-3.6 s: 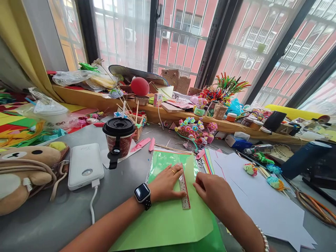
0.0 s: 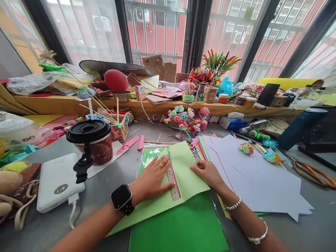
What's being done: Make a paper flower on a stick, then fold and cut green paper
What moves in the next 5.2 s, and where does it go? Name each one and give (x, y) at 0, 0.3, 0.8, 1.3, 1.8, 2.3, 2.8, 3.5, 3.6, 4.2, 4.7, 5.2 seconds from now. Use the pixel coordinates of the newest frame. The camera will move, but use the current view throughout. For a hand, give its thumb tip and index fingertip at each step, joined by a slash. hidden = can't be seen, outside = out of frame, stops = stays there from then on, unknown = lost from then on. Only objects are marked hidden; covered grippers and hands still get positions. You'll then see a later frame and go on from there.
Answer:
light green paper folded into a triangle: (155, 203) (156, 172) (154, 181) (153, 183) (152, 182) (150, 188) (141, 190) (137, 193) (135, 196) (138, 192) (138, 192) (153, 184)
light green paper strip: (187, 170) (189, 171) (189, 173) (188, 172) (188, 172) (185, 169) (172, 174) (160, 168) (153, 169) (156, 169) (156, 171) (212, 180)
small ruler with a pink edge: (172, 178) (175, 187) (174, 189) (175, 188) (175, 188) (174, 189) (173, 189) (173, 193) (172, 194) (172, 183) (173, 182) (167, 185)
left hand: (176, 185)/(173, 162) (177, 195)/(175, 169) (176, 196)/(175, 169) (179, 199)/(175, 169) unknown
right hand: (192, 167)/(192, 170) (192, 167)/(194, 171) (192, 166)/(192, 169) (192, 167)/(192, 169) (192, 169)/(192, 169) (190, 169)/(194, 171) (182, 175)/(181, 182) (189, 190)/(182, 202) (192, 192)/(185, 203) (184, 193)/(182, 210) (192, 200)/(184, 214) (202, 165)/(203, 169)

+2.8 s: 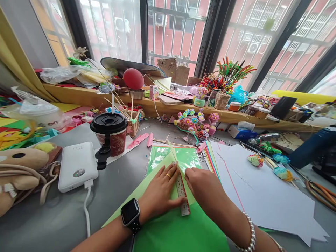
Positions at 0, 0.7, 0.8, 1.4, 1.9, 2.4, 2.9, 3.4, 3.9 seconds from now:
light green paper folded into a triangle: (150, 185) (145, 187) (144, 190) (147, 187) (147, 187) (161, 181) (173, 175) (161, 190) (166, 184)
light green paper strip: (182, 174) (171, 166) (165, 166) (168, 167) (168, 168) (222, 185) (201, 155) (204, 158) (204, 158)
small ruler with a pink edge: (181, 189) (181, 192) (180, 192) (181, 182) (181, 182) (175, 184) (169, 187) (150, 165) (146, 161)
right hand: (191, 177)/(189, 183) (197, 192)/(190, 203) (200, 195)/(192, 204) (193, 194)/(189, 210) (201, 201)/(192, 214) (211, 169)/(212, 173) (209, 168)/(209, 159) (184, 208)/(181, 189) (195, 201)/(191, 200)

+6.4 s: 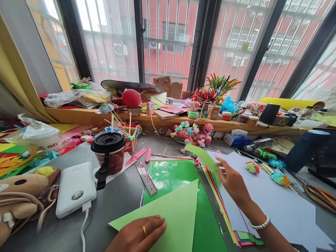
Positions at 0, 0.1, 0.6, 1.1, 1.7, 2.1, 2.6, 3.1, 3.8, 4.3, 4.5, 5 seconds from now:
light green paper folded into a triangle: (171, 213) (172, 216) (176, 221) (175, 218) (170, 208) (168, 207) (173, 205) (171, 201) (178, 209) (181, 211) stops
light green paper strip: (206, 159) (216, 160) (233, 189) stops
small metal scissors: hidden hidden hidden hidden hidden (204, 156) (197, 160) (206, 164) (205, 206) stops
left hand: (162, 250)/(168, 225) (160, 234)/(166, 216) (177, 209)/(174, 189) (180, 203)/(174, 193) (170, 177)/(167, 177) (168, 182)/(161, 183) (173, 188)/(167, 190) (182, 173)/(176, 182) (189, 192)/(183, 198) (192, 196)/(186, 203) stops
right hand: (221, 170)/(216, 159) (229, 166)/(229, 157) (206, 170)/(205, 169) (201, 168)/(199, 164) (209, 155)/(209, 152) (200, 153)/(201, 157) (187, 169)/(189, 173) (196, 174)/(194, 183) (202, 241)/(192, 232) (207, 229)/(199, 234) (199, 228)/(200, 234) (198, 223)/(196, 234)

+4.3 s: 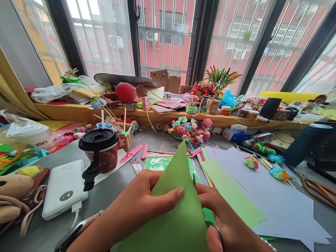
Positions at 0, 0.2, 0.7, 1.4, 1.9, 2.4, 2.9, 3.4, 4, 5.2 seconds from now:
light green paper folded into a triangle: (173, 216) (173, 218) (174, 216) (173, 218) (175, 221) (180, 224) (181, 227) (181, 228) (175, 219) (172, 218)
small metal scissors: (202, 209) (202, 209) (203, 208) (201, 208) (202, 209) (203, 208) (202, 207) (202, 207) (207, 172) (191, 212)
left hand: (186, 199)/(179, 206) (186, 198)/(179, 205) (187, 197)/(181, 205) (187, 194)/(180, 208) (188, 197)/(182, 211) (191, 207)/(185, 215) (187, 213)/(186, 218) (188, 214)/(185, 219) (184, 205)/(181, 212) (178, 190)/(167, 219)
right hand: (200, 242)/(193, 240) (192, 239)/(194, 240) (190, 232)/(189, 240) (191, 229)/(187, 239) (204, 239)/(185, 239) (205, 235)/(188, 238) (208, 235)/(186, 239) (206, 243)/(191, 239) (194, 188)/(191, 196) (196, 251)/(188, 245)

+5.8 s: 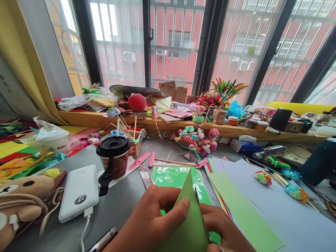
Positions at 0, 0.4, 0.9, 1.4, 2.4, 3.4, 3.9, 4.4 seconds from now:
light green paper folded into a triangle: (188, 225) (189, 229) (191, 230) (192, 233) (195, 237) (197, 238) (197, 236) (195, 233)
small metal scissors: (203, 220) (204, 222) (205, 217) (206, 218) (209, 222) (210, 220) (210, 218) (207, 217)
left hand: (195, 201)/(179, 228) (194, 202)/(185, 227) (196, 203)/(187, 232) (197, 207)/(187, 234) (198, 210)/(191, 235) (199, 212)/(193, 238) (200, 210)/(191, 237) (199, 209)/(191, 236)
right hand: outside outside outside outside/(187, 237) outside (222, 246)/outside (218, 240)/(194, 248) (214, 239)/(193, 249)

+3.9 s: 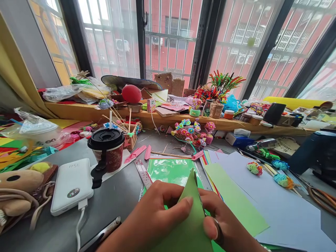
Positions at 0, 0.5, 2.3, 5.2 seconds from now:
light green paper folded into a triangle: (190, 224) (188, 221) (194, 225) (190, 232)
small metal scissors: (203, 207) (200, 206) (204, 211) (198, 193)
left hand: (194, 200)/(184, 225) (193, 199)/(184, 224) (193, 213)/(189, 238) (188, 214)/(187, 240)
right hand: (211, 227)/(187, 235) (206, 226)/(186, 236) (219, 241)/outside (221, 223)/(197, 230)

